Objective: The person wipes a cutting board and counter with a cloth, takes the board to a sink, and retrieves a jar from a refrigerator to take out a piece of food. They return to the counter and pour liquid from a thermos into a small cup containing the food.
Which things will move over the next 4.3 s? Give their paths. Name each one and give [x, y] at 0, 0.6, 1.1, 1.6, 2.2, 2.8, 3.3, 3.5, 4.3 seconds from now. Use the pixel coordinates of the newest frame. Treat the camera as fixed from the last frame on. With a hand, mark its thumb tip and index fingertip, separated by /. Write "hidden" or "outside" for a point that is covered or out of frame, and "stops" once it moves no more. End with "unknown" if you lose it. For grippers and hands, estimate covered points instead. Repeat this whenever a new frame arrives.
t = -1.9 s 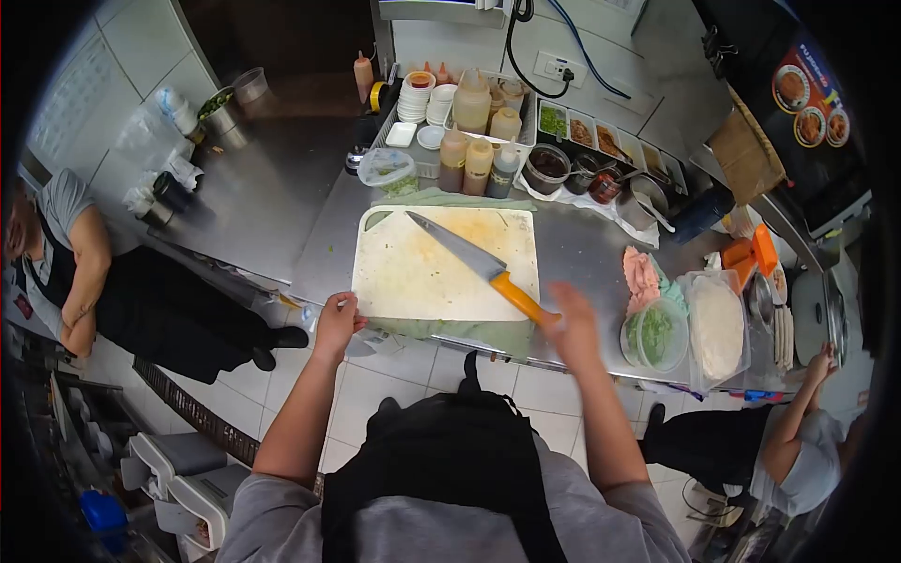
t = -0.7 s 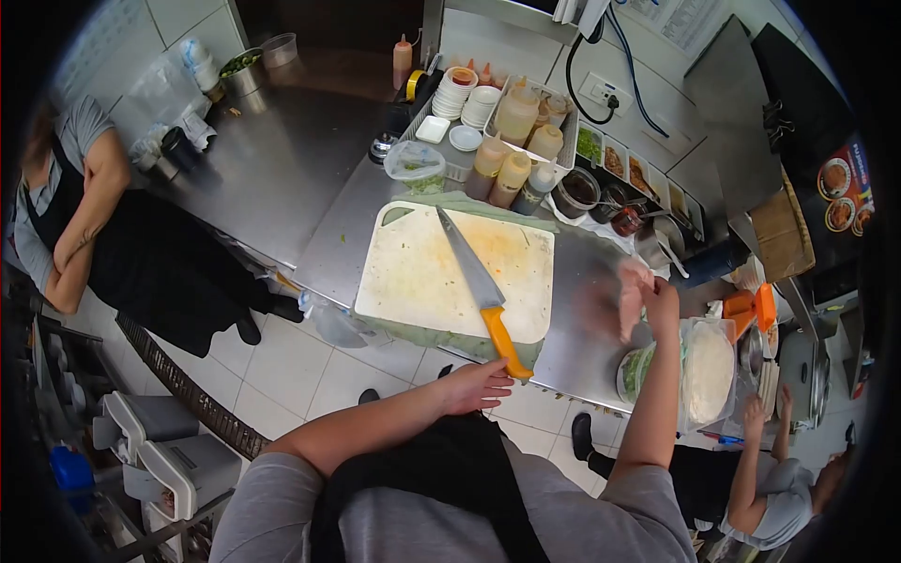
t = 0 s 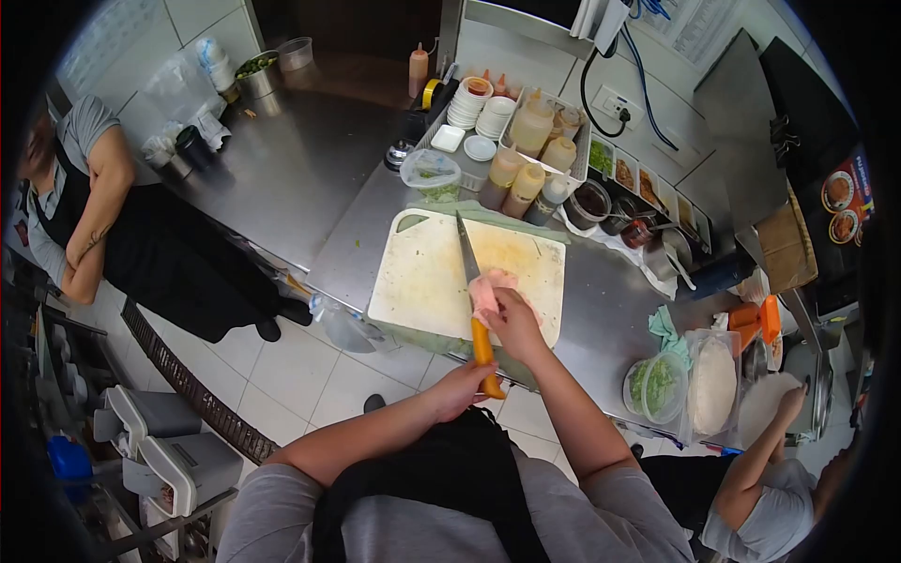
knife with yellow handle: [477, 303] [381, 327] [369, 317] [342, 328] [355, 304] [634, 376] [695, 393] [692, 384] [674, 372]
pink cloth: [489, 290] [438, 264] [427, 286] [414, 288] [472, 270] stops
left hand: [496, 359]/[497, 364] [355, 374]/[357, 362] [316, 362]/[341, 330] [285, 378]/[309, 348] [329, 378]/[318, 335] [411, 338]/[421, 310] [458, 289]/[465, 268] [438, 285]/[439, 264] [644, 372]/[634, 373]
right hand: [484, 307]/[490, 288] [437, 245]/[438, 242] [430, 293]/[429, 277] [424, 294]/[417, 278] [418, 334]/[423, 309] [622, 407]/[628, 393] [687, 414]/[695, 401] [685, 400]/[695, 385] [656, 427]/[672, 406]

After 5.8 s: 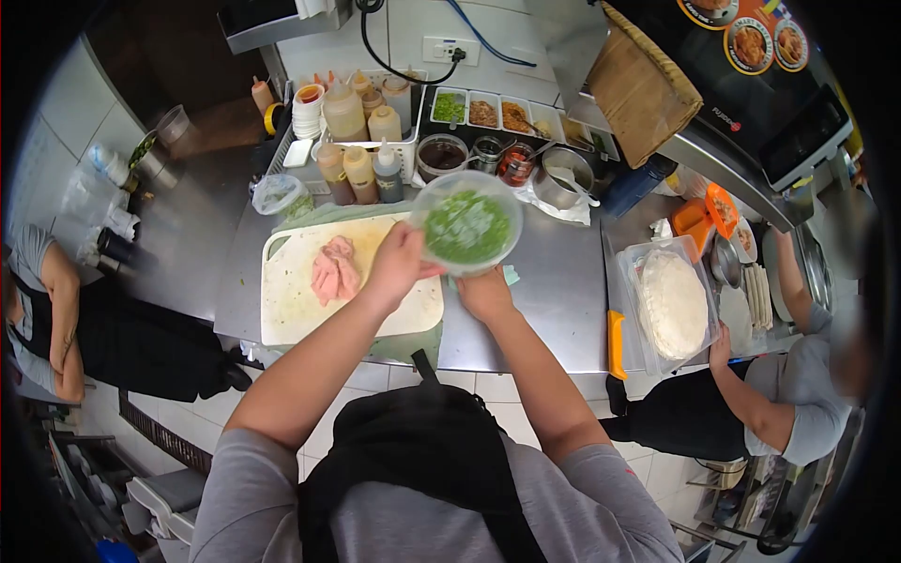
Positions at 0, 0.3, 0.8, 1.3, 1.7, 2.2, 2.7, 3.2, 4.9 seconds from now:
pink cloth: [335, 270] [335, 270] [335, 270] [335, 270] [335, 270] [335, 270] [324, 261] [221, 249] [219, 303]
round clear tub of chopped greens: [466, 222] [512, 232] [521, 231] stops
small teal cloth: [507, 276] [469, 307] [518, 310] [452, 258] [449, 386] [483, 326] stops
left hand: [419, 225]/[428, 227] [481, 226]/[478, 235] [416, 381]/[430, 392] [445, 371]/[466, 377] [442, 362]/[458, 366] [355, 377]/[373, 379] [255, 393]/[269, 387] [220, 365]/[233, 361] [248, 335]/[259, 344]
right hand: [459, 275]/[458, 256] [487, 317]/[473, 299] [515, 316]/[520, 293] [457, 258]/[441, 246] [456, 388]/[435, 376] [336, 300]/[335, 265] [314, 260]/[307, 240] [209, 236]/[209, 224] [204, 305]/[203, 298]

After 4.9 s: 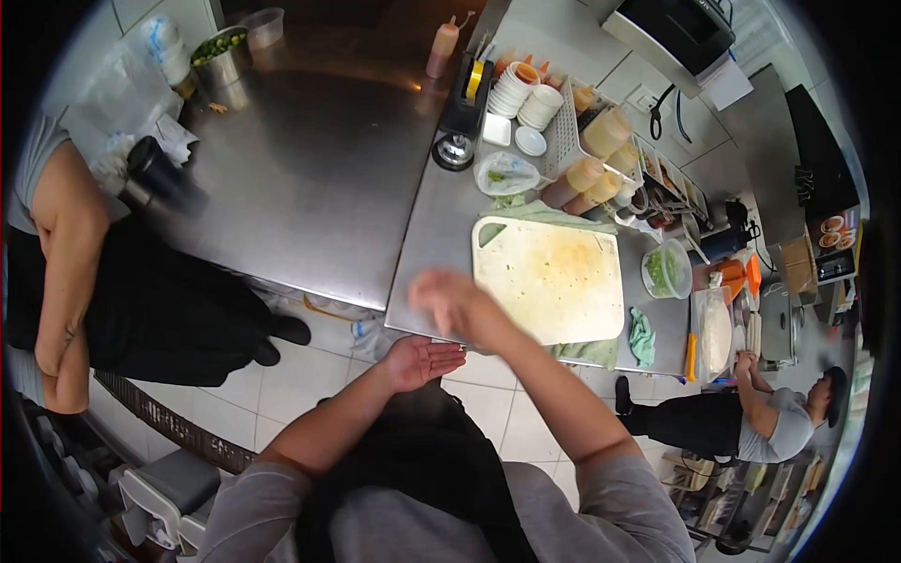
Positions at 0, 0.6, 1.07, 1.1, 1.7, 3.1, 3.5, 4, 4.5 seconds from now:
pink cloth: [434, 296] [512, 331] [484, 334] [475, 354] [538, 295] [524, 328] [540, 245] [627, 307] [568, 338]
left hand: [433, 333]/[455, 345] [465, 347]/[486, 355] [480, 350]/[499, 352] [481, 349]/[500, 349] [491, 353]/[510, 360] stops
right hand: [434, 301]/[418, 288] [514, 329]/[511, 317] [484, 349]/[476, 343] [475, 368]/[468, 360] [529, 314]/[524, 309] [511, 349]/[503, 340] [523, 263]/[516, 260] [622, 306]/[622, 299] [559, 340]/[560, 329]

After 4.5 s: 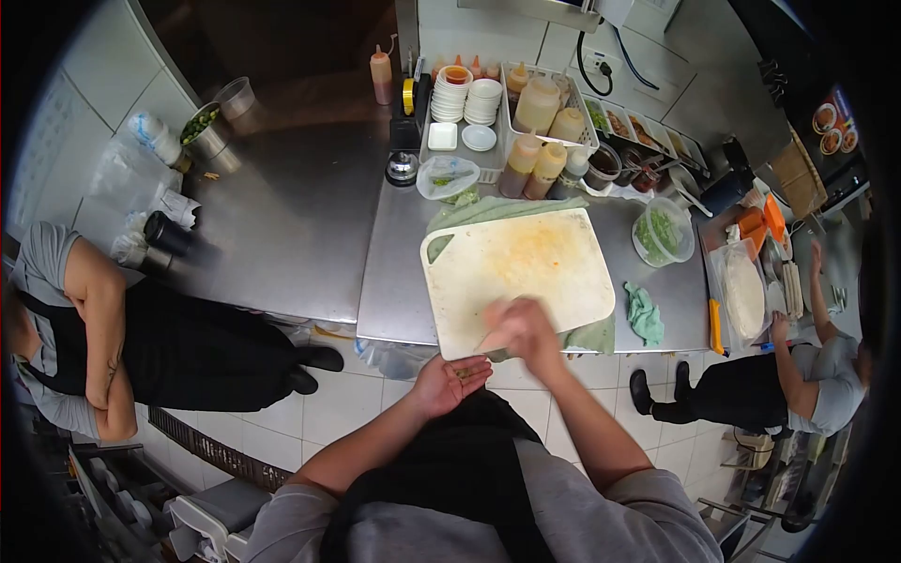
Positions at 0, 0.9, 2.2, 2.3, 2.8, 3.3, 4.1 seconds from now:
pink cloth: [501, 324] [647, 287] hidden hidden hidden [649, 296] [649, 296]
left hand: [455, 349]/[483, 355] [436, 357]/[448, 362] [329, 535]/[331, 539] [328, 551]/[328, 554] outside unknown
right hand: [512, 328]/[507, 317] [638, 289]/[656, 265] [401, 451]/[395, 447] [380, 468]/[374, 463] [337, 434]/[337, 427] unknown

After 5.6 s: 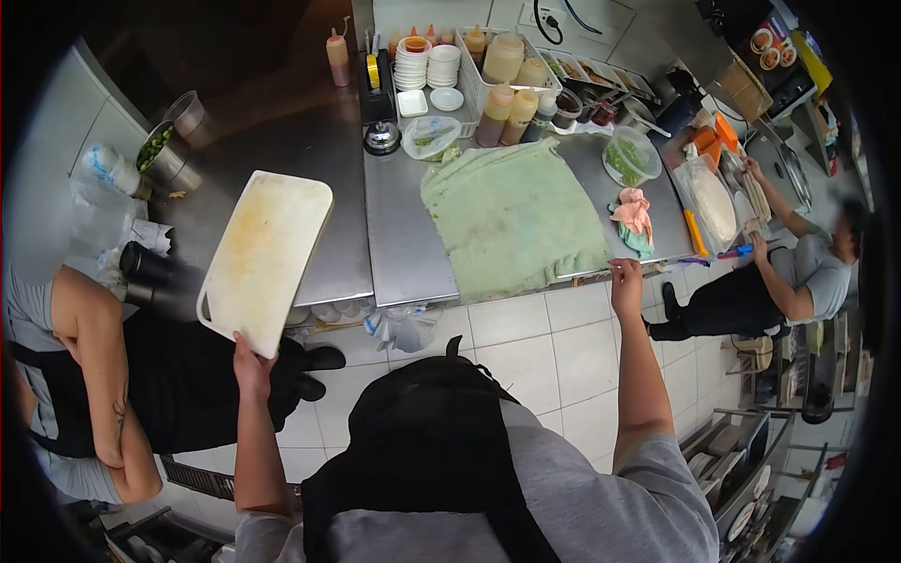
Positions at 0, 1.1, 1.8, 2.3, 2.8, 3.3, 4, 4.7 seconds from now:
white cutting board: [266, 259] [284, 243] stops
large pale green towel: [514, 221] [532, 225] [540, 206] [512, 209] [569, 191] [555, 196] [571, 208] [565, 157]
left hand: [234, 331]/[249, 324] [469, 327]/[477, 339] [427, 207]/[433, 216] [455, 219]/[436, 216] [572, 181]/[561, 172] [507, 216]/[509, 210] [440, 275]/[443, 264] [416, 316]/[415, 304]
right hand: [615, 268]/[613, 259] [644, 273]/[642, 272] [643, 185]/[640, 184] [641, 206]/[637, 189] [665, 239]/[664, 226] [540, 193]/[548, 165] [584, 197]/[589, 183] [573, 141]/[567, 126]

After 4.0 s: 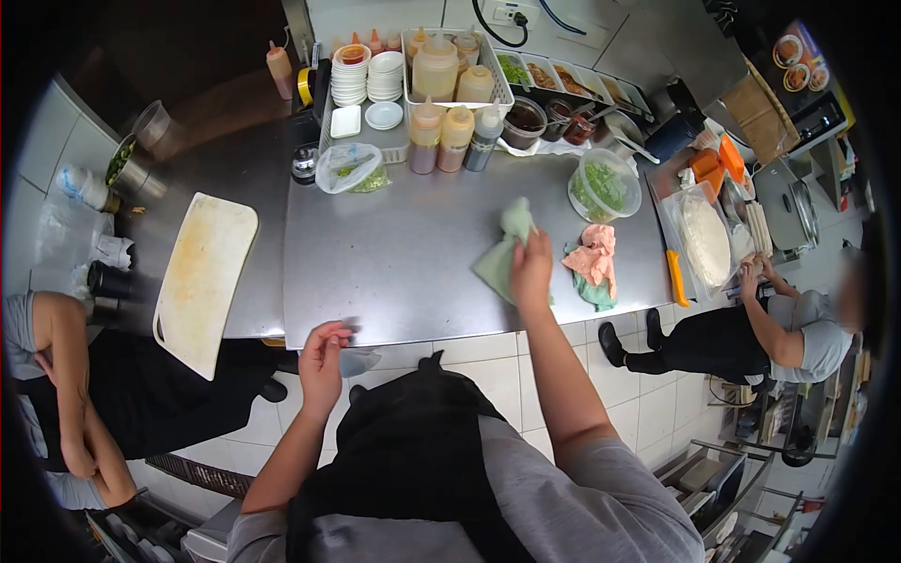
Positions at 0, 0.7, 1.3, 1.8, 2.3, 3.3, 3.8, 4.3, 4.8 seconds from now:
large pale green towel: [510, 253] [515, 187] [497, 222] [515, 196] [500, 253] [456, 334] [446, 256] [343, 337] [472, 282]
left hand: [332, 333]/[338, 321] [311, 370]/[313, 357] [353, 366]/[361, 355] [343, 383]/[350, 373] [371, 373]/[381, 366] [456, 329]/[482, 330] [413, 343]/[440, 341] [348, 343]/[372, 341] [368, 346]/[394, 347]
right hand: [528, 240]/[536, 224] [527, 167]/[521, 148] [510, 198]/[492, 180] [521, 175]/[504, 157] [517, 229]/[504, 209] [465, 327]/[437, 323] [440, 256]/[437, 229] [344, 344]/[317, 336] [469, 293]/[468, 276]

